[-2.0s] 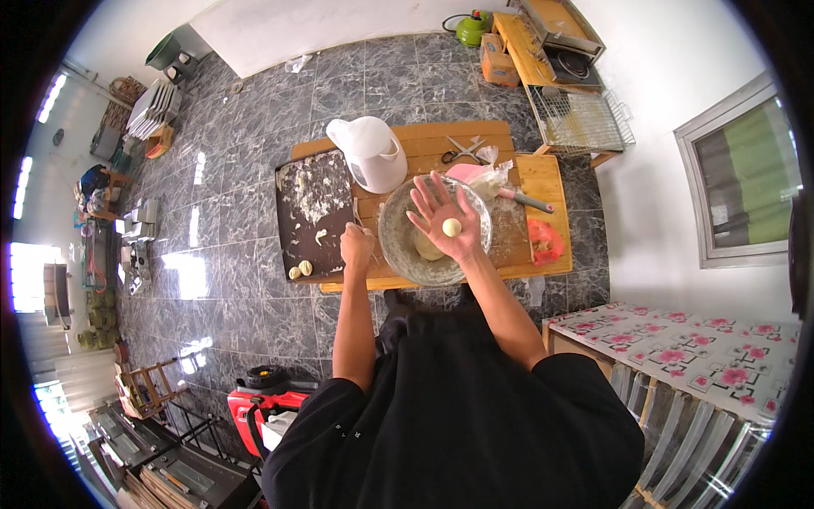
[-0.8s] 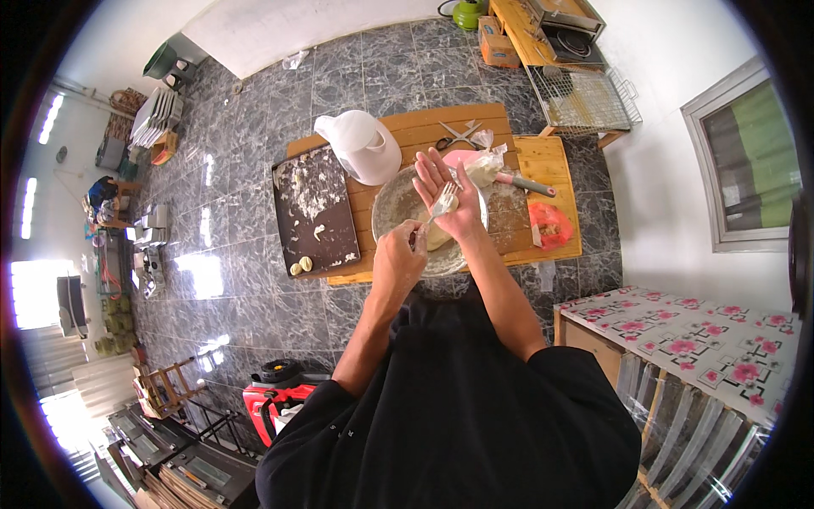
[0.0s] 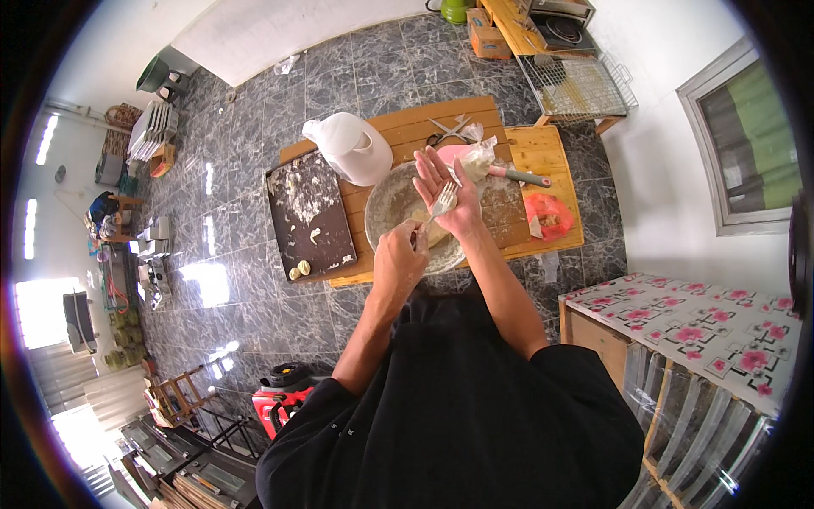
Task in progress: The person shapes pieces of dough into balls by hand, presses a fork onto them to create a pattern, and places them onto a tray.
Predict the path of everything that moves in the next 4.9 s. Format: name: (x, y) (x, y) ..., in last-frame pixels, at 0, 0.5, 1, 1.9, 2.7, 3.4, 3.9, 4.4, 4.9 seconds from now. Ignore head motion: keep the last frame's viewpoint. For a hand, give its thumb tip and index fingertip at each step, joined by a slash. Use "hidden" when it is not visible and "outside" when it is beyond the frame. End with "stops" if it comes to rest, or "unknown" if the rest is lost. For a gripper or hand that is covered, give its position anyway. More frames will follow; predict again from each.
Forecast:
metal fork: (435, 211) (431, 216) (431, 218) (427, 224) (427, 225) (428, 223) (426, 227) stops
left hand: (423, 229)/(420, 225) (420, 234)/(418, 228) (421, 235)/(418, 231) (417, 242)/(418, 236) (415, 244)/(419, 242) (418, 240)/(420, 241) (417, 244)/(417, 244) (413, 248)/(415, 246) (410, 248)/(411, 242)
right hand: (458, 160)/(431, 149) (455, 160)/(427, 149) (455, 162)/(427, 151) (450, 163)/(420, 156) (451, 166)/(420, 158) (453, 163)/(423, 155) (454, 163)/(425, 155) (454, 165)/(429, 156) (453, 162)/(450, 175)

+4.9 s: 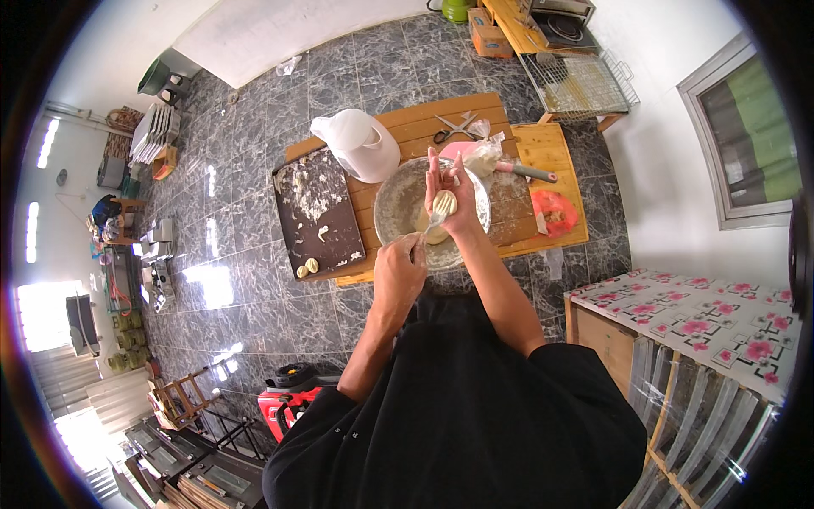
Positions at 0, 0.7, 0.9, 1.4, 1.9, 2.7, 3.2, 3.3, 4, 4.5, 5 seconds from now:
metal fork: (432, 221) (434, 220) (434, 219) (430, 220) (412, 217) hidden hidden hidden hidden (378, 225) (378, 225)
small round dough ball: (445, 202) (448, 201) (449, 201) (444, 201) (446, 197) (444, 210) (428, 216) (422, 217) (410, 225) (322, 240) (326, 264)
left hand: (421, 241)/(422, 236) (421, 241)/(423, 234) (423, 241)/(422, 234) (419, 244)/(419, 236) (399, 240)/(399, 235) (381, 226)/(380, 224) (406, 207)/(412, 191) (414, 213)/(421, 196) (411, 225)/(415, 216) (330, 235)/(332, 231) (333, 260)/(336, 257)
right hand: (462, 157)/(460, 170) (469, 157)/(462, 169) (470, 157)/(462, 165) (469, 158)/(458, 165) (471, 156)/(451, 143) (465, 167)/(425, 151) (450, 171)/(407, 174) (445, 172)/(404, 178) (429, 175)/(387, 189) (438, 183)/(409, 195) (446, 194)/(419, 203)

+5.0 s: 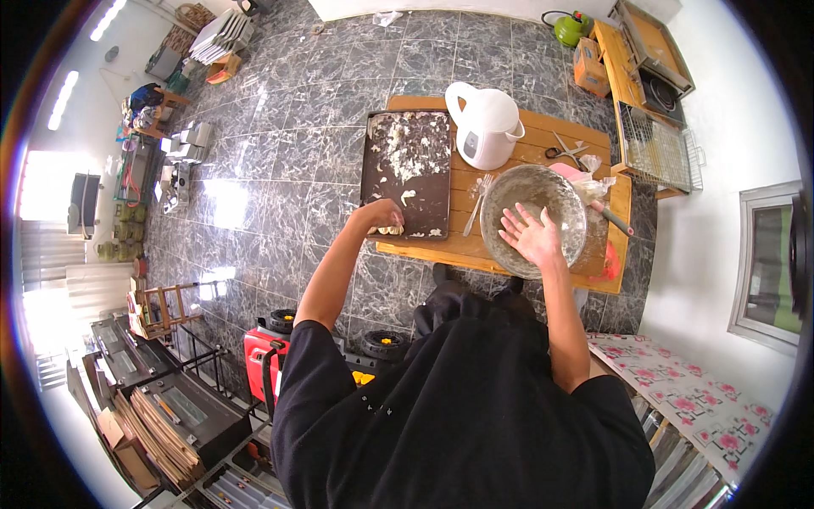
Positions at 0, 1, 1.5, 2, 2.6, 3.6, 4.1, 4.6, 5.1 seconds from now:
small piece of dough: hidden hidden hidden hidden (519, 184) (503, 215) (503, 216) (527, 208) (508, 215)
left hand: (396, 227)/(399, 225) (425, 183)/(427, 174) (516, 231)/(516, 220) (515, 227)/(515, 225) (535, 187)/(527, 182) (501, 219)/(505, 226) (514, 228)/(514, 238) (513, 206)/(523, 220) (522, 222)/(521, 216)
right hand: (542, 207)/(512, 205) (518, 239)/(533, 218) (513, 238)/(528, 202) (509, 231)/(514, 211) (496, 238)/(508, 213) (505, 217)/(507, 215) (508, 220)/(512, 222) (532, 208)/(533, 212) (513, 241)/(507, 234)

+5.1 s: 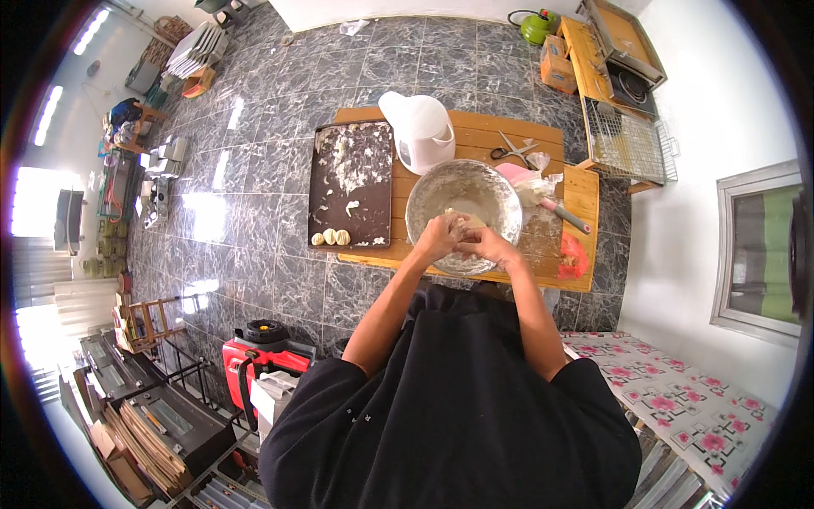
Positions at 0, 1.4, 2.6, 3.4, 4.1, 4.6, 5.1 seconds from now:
small piece of dough: (452, 220) (461, 217) (468, 213) (479, 231) (489, 220) (475, 222) (458, 216)
left hand: (465, 227)/(466, 221) (460, 221)/(459, 213) (446, 203)/(446, 201) (455, 212)/(453, 204) (451, 225)/(452, 214) (464, 212)/(469, 212) (454, 200)/(465, 204)
right hand: (456, 247)/(452, 239) (465, 221)/(463, 216) (467, 214)/(463, 216) (478, 236)/(480, 233) (495, 219)/(479, 220) (483, 220)/(469, 228) (465, 216)/(475, 208)

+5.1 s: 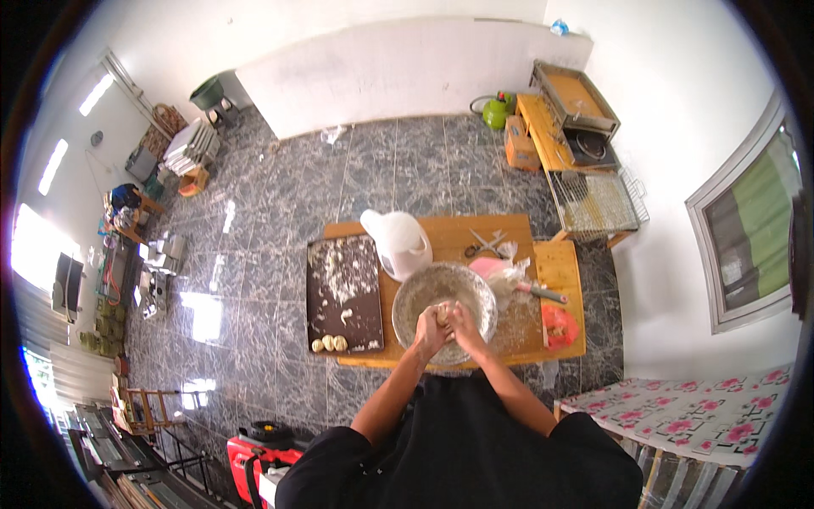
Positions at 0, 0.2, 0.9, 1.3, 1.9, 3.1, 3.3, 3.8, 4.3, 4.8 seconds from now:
left hand: (437, 301)/(447, 302) (438, 295)/(446, 298) (414, 295)/(429, 312) (433, 304)/(441, 299) (425, 301)/(435, 315) (457, 301)/(465, 289) (480, 310)/(475, 296) (418, 282)/(404, 282) (455, 316)/(460, 303) (430, 292)/(447, 287)
right hand: (449, 313)/(458, 304) (458, 308)/(455, 305) (447, 310)/(447, 315) (446, 307)/(445, 305) (451, 316)/(445, 322) (462, 297)/(454, 288) (478, 287)/(469, 280) (460, 314)/(452, 302) (477, 268)/(460, 262) (457, 284)/(426, 291)

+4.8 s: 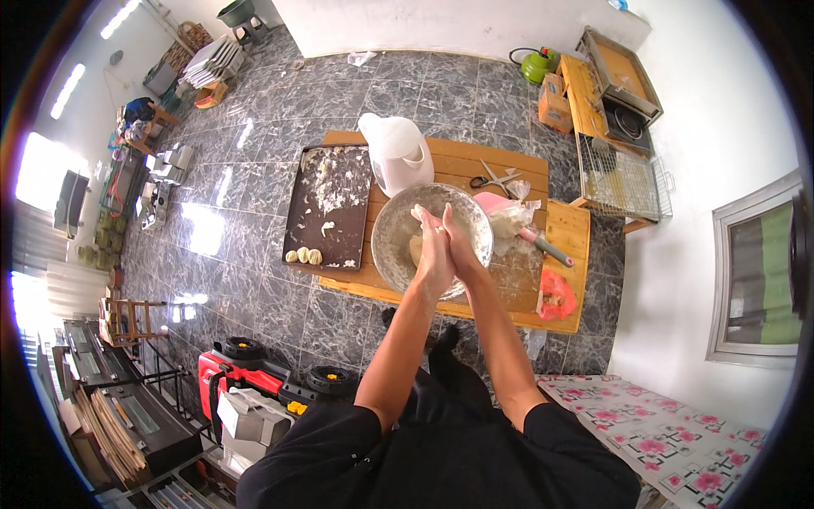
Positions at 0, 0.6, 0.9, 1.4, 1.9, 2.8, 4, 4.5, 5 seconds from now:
small piece of dough: hidden hidden (436, 259) (444, 257) (453, 254) hidden hidden hidden hidden
left hand: (420, 211)/(443, 214) (430, 215)/(452, 210) (423, 222)/(443, 250) (447, 228)/(430, 206) (422, 208)/(422, 202) (443, 250)/(419, 224) (413, 205)/(413, 183) (437, 196)/(426, 176) (396, 210)/(410, 211)
right hand: (452, 207)/(417, 211) (498, 215)/(456, 191) (505, 218)/(472, 193) (469, 222)/(440, 210) (451, 245)/(433, 230) (447, 235)/(412, 223) (471, 224)/(452, 222) (445, 214)/(432, 227) (450, 240)/(438, 243)

